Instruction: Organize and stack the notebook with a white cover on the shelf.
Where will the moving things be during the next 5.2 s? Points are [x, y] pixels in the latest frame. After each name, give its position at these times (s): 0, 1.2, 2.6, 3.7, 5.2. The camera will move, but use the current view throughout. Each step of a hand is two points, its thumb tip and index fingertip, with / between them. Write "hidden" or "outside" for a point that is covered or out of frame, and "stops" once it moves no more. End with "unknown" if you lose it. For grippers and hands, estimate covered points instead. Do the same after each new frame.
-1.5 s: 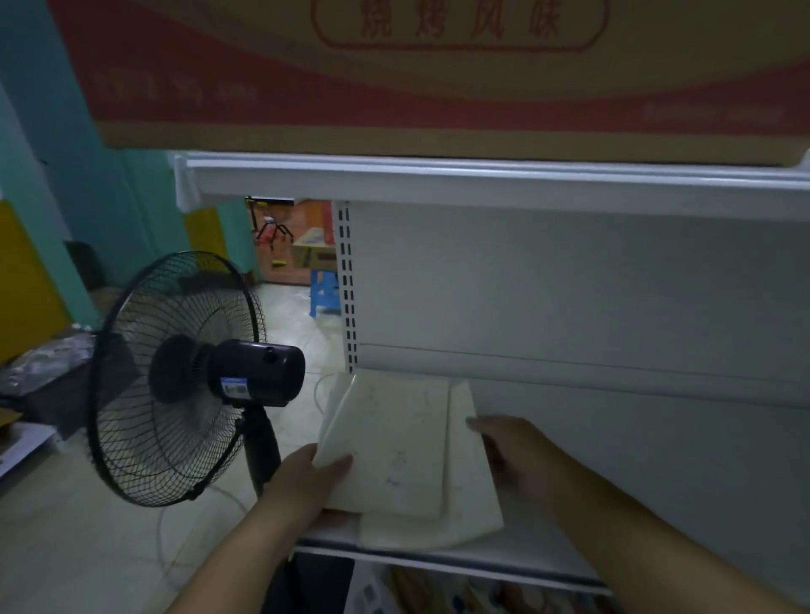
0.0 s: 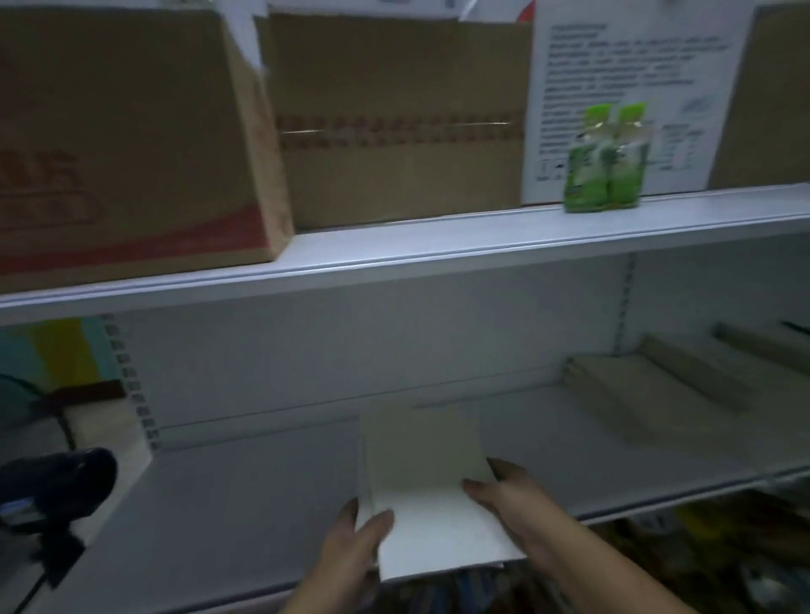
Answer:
stack of cream-white notebooks: [430, 491] [645, 400] [629, 423] [614, 423] [612, 393]
left hand: [401, 519]/[392, 496] [622, 383]/[608, 402] [602, 403]/[613, 415] [595, 378]/[595, 390] [622, 425]/[563, 393]
right hand: [462, 491]/[459, 471] [667, 384]/[673, 375] [640, 400]/[647, 382] [628, 401]/[630, 389] [652, 399]/[621, 379]

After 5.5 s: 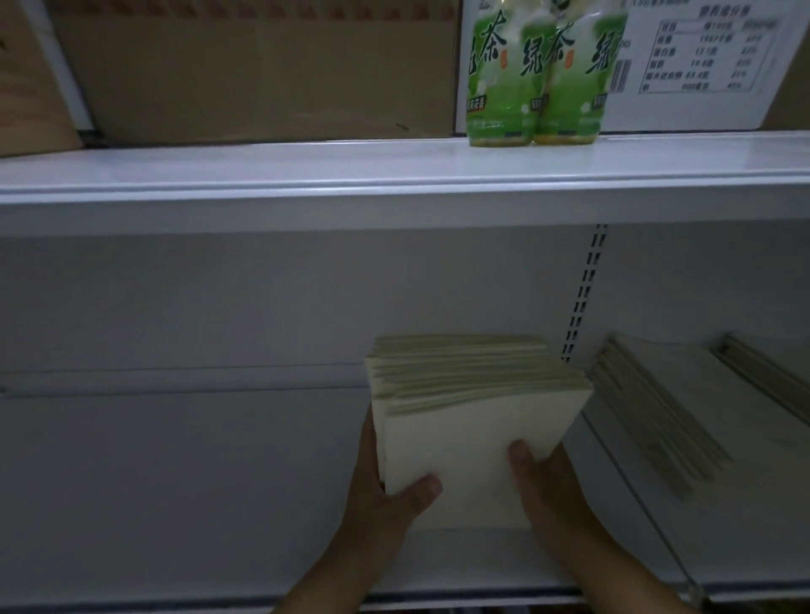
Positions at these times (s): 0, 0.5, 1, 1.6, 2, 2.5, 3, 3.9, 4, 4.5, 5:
stack of cream-white notebooks: [468, 437] [462, 433] [534, 427] [543, 420] [548, 424] [544, 421] [543, 420] [542, 423] [538, 424] [532, 426] [538, 423]
left hand: [451, 473]/[389, 409] [433, 519]/[400, 434] [520, 413]/[498, 442] [506, 386]/[495, 423] [508, 499]/[479, 506] [497, 499]/[481, 501] [501, 506]/[481, 486] [482, 396]/[497, 415] [472, 397]/[500, 412] [485, 395]/[475, 403] [481, 366]/[496, 376]
right hand: [498, 439]/[512, 408] [480, 468]/[487, 434] [553, 387]/[563, 414] [576, 435]/[568, 420] [586, 507]/[581, 433] [585, 500]/[568, 421] [588, 501]/[565, 425] [592, 439]/[565, 425] [588, 435]/[568, 424] [573, 413]/[561, 407] [590, 407]/[567, 408]

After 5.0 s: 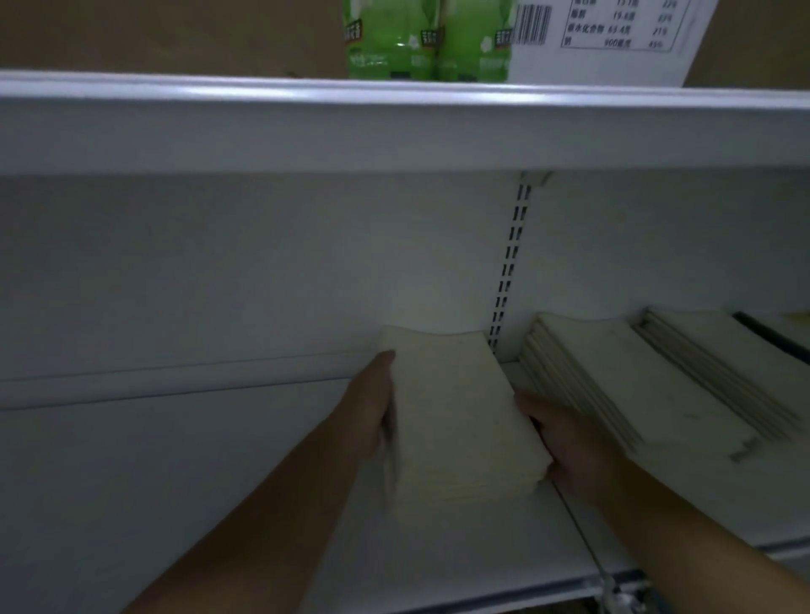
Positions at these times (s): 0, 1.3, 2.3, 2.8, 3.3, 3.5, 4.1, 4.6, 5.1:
stack of white notebooks with small blue marks: [626, 386] [606, 387] [607, 389] [647, 389] [618, 386] [617, 384] [613, 388] [614, 382] [587, 392]
left hand: [399, 356]/[417, 365] [614, 394]/[597, 395] [647, 393]/[605, 386] [703, 442]/[637, 372] [665, 433]/[595, 379] [657, 430]/[598, 394] [603, 413]/[596, 377] [632, 375]/[598, 366] [673, 413]/[571, 378]
right hand: [513, 393]/[489, 395] [658, 377]/[659, 345] [659, 394]/[678, 379] [723, 398]/[703, 363] [665, 412]/[693, 390] [679, 416]/[672, 386] [668, 406]/[675, 385] [684, 373]/[667, 366] [622, 357]/[611, 394]

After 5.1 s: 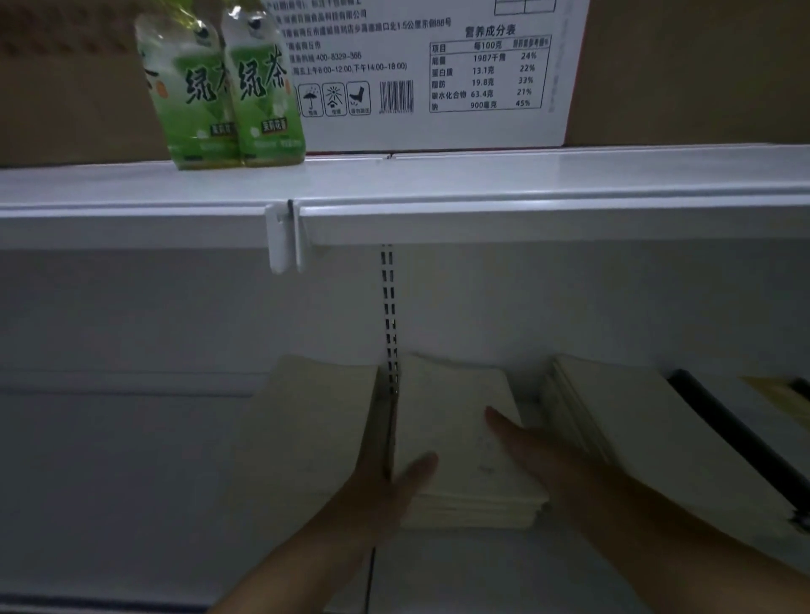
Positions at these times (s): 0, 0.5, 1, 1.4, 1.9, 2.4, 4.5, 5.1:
left hand: [448, 460]/[409, 418] [404, 519]/[377, 447] [420, 529]/[379, 439] [411, 518]/[404, 443] [385, 489]/[397, 465] [392, 511]/[381, 446] [401, 396]/[393, 395] [412, 395]/[406, 362]
right hand: [480, 403]/[493, 443] [501, 454]/[498, 448] [483, 540]/[492, 454] [508, 538]/[495, 459] [501, 531]/[495, 477] [502, 532]/[498, 479] [511, 399]/[499, 404] [504, 405]/[492, 412]

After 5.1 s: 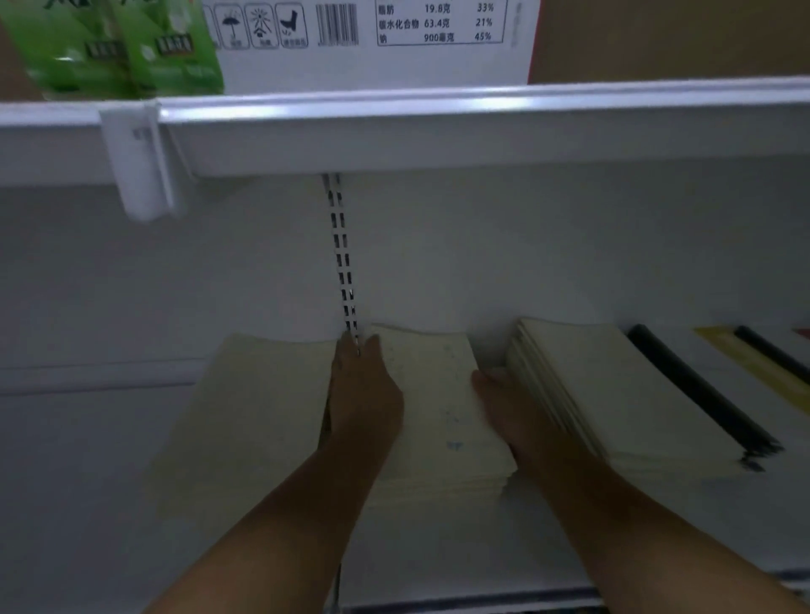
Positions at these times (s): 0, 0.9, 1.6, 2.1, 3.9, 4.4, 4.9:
left hand: [375, 368]/[368, 333] [425, 383]/[407, 375] [598, 390]/[602, 397] [610, 388]/[596, 392] unknown
right hand: [473, 371]/[460, 380] [644, 395]/[633, 355] [630, 373]/[629, 391] [617, 370]/[626, 334] unknown

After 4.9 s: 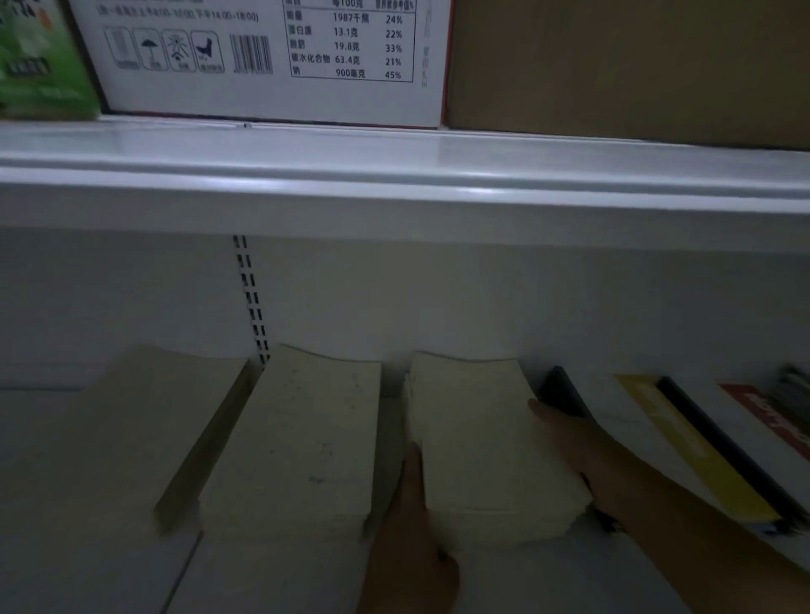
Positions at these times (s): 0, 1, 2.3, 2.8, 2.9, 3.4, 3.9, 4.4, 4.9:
left hand: [428, 502]/[378, 426] [477, 471]/[451, 447] [429, 436]/[414, 404] [498, 411]/[472, 394] [496, 412]/[475, 389] [499, 422]/[492, 402] [491, 416]/[502, 415] [628, 436]/[602, 434] [659, 427]/[628, 436]
right hand: [523, 403]/[523, 427] [531, 441]/[515, 443] [515, 460]/[507, 431] [521, 465]/[508, 432] [523, 467]/[512, 431] [529, 473]/[526, 438] [639, 486]/[614, 465] [683, 459]/[641, 427] [699, 451]/[656, 422]

